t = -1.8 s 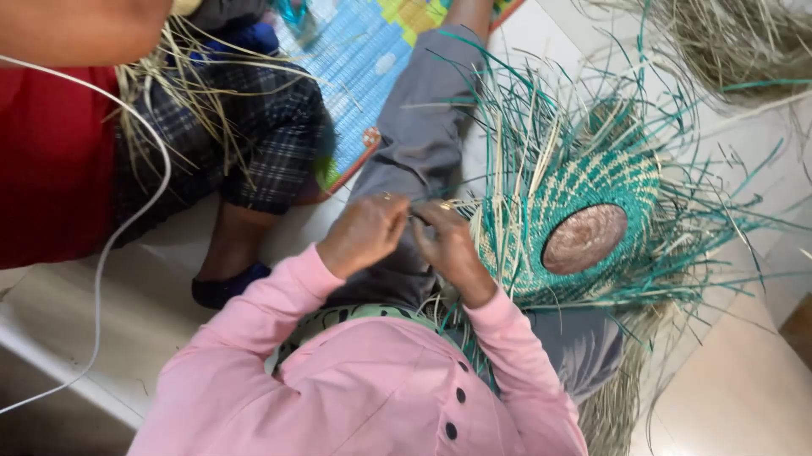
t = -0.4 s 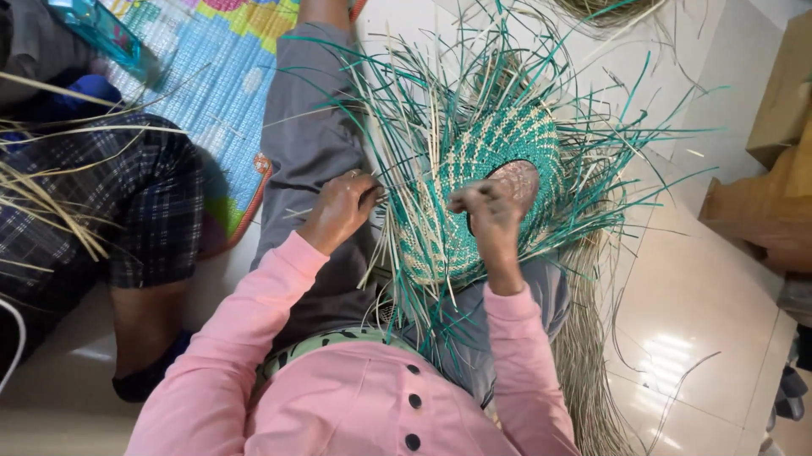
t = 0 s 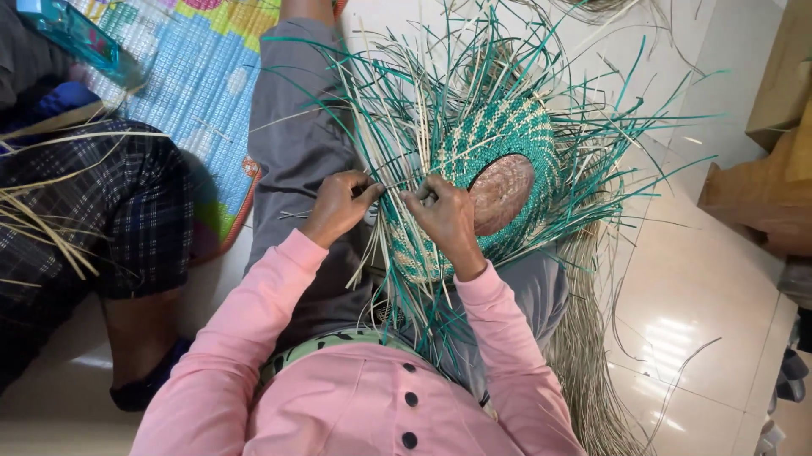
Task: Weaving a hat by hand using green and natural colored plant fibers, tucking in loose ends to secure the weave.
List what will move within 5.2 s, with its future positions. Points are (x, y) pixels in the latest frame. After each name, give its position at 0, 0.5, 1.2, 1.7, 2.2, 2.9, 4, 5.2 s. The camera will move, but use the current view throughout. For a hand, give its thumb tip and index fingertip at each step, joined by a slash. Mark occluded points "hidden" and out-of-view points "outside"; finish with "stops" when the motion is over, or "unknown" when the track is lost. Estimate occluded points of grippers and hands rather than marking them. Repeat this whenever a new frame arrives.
left hand: (379, 183)/(373, 193) (375, 184)/(374, 201) (367, 194)/(368, 203) (357, 193)/(359, 189) (374, 188)/(373, 193) (379, 176)/(371, 188) (381, 169)/(364, 190) (384, 180)/(389, 182)
right hand: (405, 192)/(421, 199) (410, 194)/(424, 202) (431, 183)/(418, 205) (433, 182)/(418, 203) (438, 183)/(432, 197) (388, 198)/(390, 178) (397, 183)/(392, 177) (399, 190)/(392, 183)

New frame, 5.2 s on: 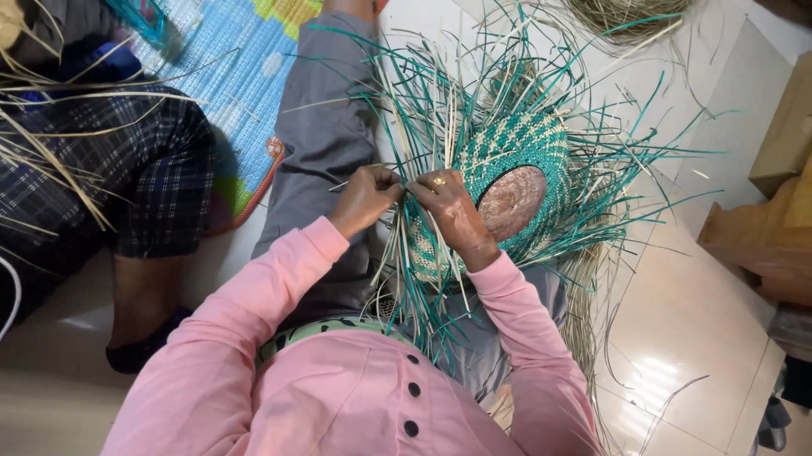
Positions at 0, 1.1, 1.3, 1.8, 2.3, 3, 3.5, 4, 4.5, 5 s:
left hand: (398, 185)/(403, 187) (401, 188)/(406, 192) (401, 188)/(402, 199) (413, 193)/(411, 202) (407, 189)/(405, 203) (416, 189)/(413, 205) (418, 195)/(410, 205) (416, 183)/(410, 191) (411, 177)/(405, 176) (407, 185)/(396, 194)
right hand: (414, 194)/(408, 187) (412, 194)/(409, 191) (420, 208)/(407, 195) (421, 192)/(415, 189) (422, 211)/(414, 201) (420, 193)/(422, 185) (423, 191)/(426, 188) (422, 210)/(424, 219) (427, 221)/(424, 229) (466, 291)/(467, 293)

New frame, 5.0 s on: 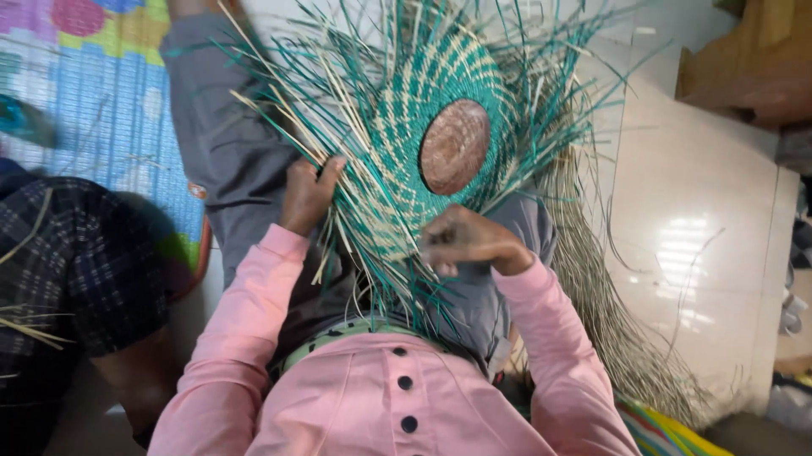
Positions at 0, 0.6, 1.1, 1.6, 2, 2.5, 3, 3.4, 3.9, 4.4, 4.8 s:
green and natural woven hat: (439, 147) (441, 161) (448, 164) (441, 168) (439, 172) (438, 172) (431, 166) (438, 165) (448, 159) stops
left hand: (343, 164)/(337, 175) (345, 173)/(363, 180) (358, 178)/(366, 175) (355, 146)/(343, 153) (377, 163)/(323, 186) (373, 168)/(334, 187) (344, 171)/(353, 170) (329, 168)/(313, 186) (341, 176)/(336, 188) (345, 170)/(335, 178) (341, 171)/(343, 178)
right hand: (424, 261)/(426, 263) (384, 168)/(381, 164) (392, 169)/(378, 159) (380, 175)/(373, 167) (420, 136)/(419, 135) (421, 130)/(420, 125) (423, 123)/(418, 124) (285, 237)/(278, 228) (377, 176)/(361, 162) (364, 209)/(357, 148) (349, 164)/(349, 164)

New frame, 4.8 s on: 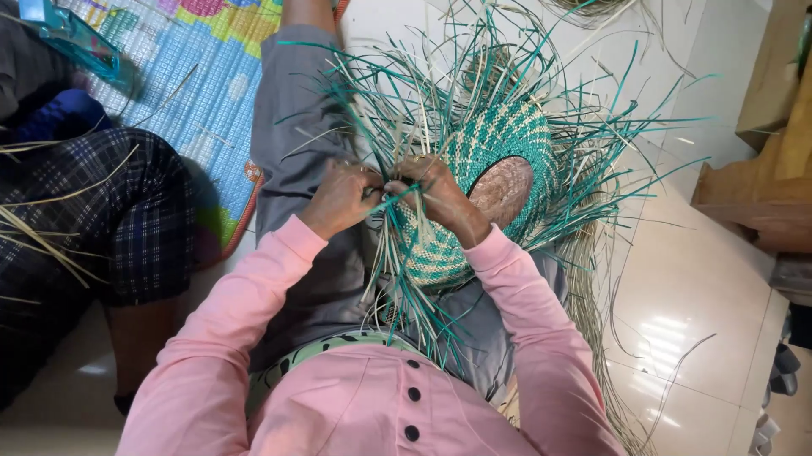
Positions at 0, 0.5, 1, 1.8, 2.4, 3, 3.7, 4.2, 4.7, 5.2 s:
left hand: (380, 188)/(381, 195) (379, 183)/(383, 197) (380, 182)/(379, 198) (384, 182)/(387, 191) (389, 175)/(378, 197) (392, 178)/(387, 195) (391, 175)/(379, 195) (395, 175)/(378, 196) (391, 173)/(369, 193) (390, 180)/(384, 198)
right hand: (390, 182)/(389, 182) (394, 201)/(386, 193) (394, 198)/(387, 196) (382, 179)/(385, 171) (395, 197)/(396, 181) (395, 169)/(406, 164) (398, 176)/(399, 172) (401, 188)/(396, 181) (403, 194)/(396, 188) (402, 201)/(395, 197)

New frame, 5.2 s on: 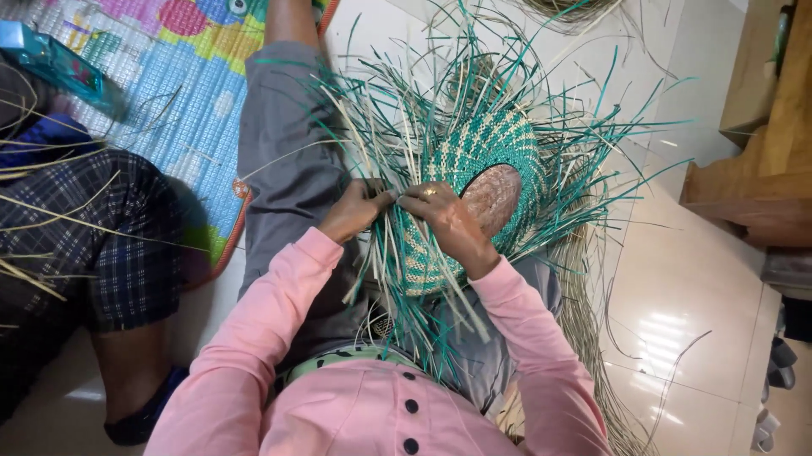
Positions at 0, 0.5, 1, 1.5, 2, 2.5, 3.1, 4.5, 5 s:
green and natural woven hat: (469, 200) (469, 199) (472, 203) (476, 201) (468, 200) (463, 203) (465, 202) (456, 182) (454, 170)
left hand: (393, 188)/(387, 206) (391, 187)/(386, 199) (414, 190)/(390, 190) (405, 184)/(393, 202) (404, 190)/(379, 201) (402, 197)/(393, 200) (419, 196)/(395, 182) (372, 195)/(365, 195) (352, 188)/(339, 193)
right hand: (404, 208)/(398, 205) (396, 210)/(394, 209) (396, 184)/(400, 162) (400, 194)/(410, 195) (408, 186)/(406, 181) (406, 185)/(403, 185) (416, 186)/(410, 188) (389, 165)/(390, 158) (386, 193)/(382, 181)

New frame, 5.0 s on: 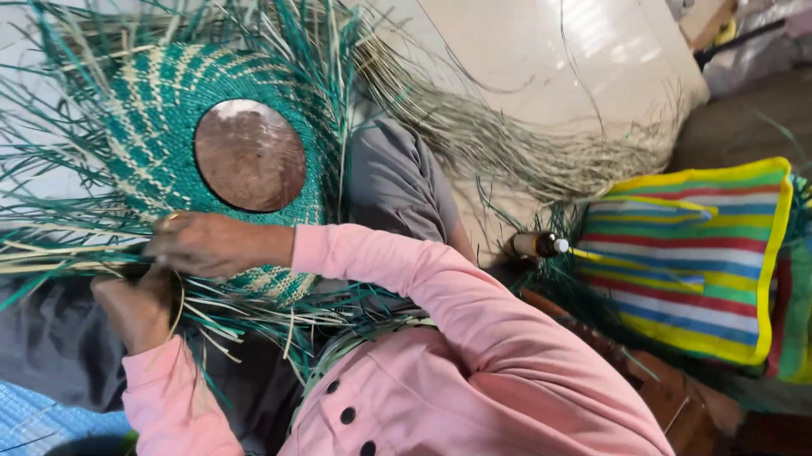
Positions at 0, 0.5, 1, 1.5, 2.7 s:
green and natural woven hat: (228, 165) (233, 145) (234, 133) (223, 144) (220, 151)
left hand: (162, 264)/(156, 280) (144, 228)/(159, 222) (164, 226)/(135, 206) (158, 237)/(127, 221) (151, 236)/(130, 222)
right hand: (167, 259)/(149, 254) (221, 331)/(226, 328) (367, 197)/(341, 220) (454, 99)/(450, 93) (431, 105)/(421, 87)

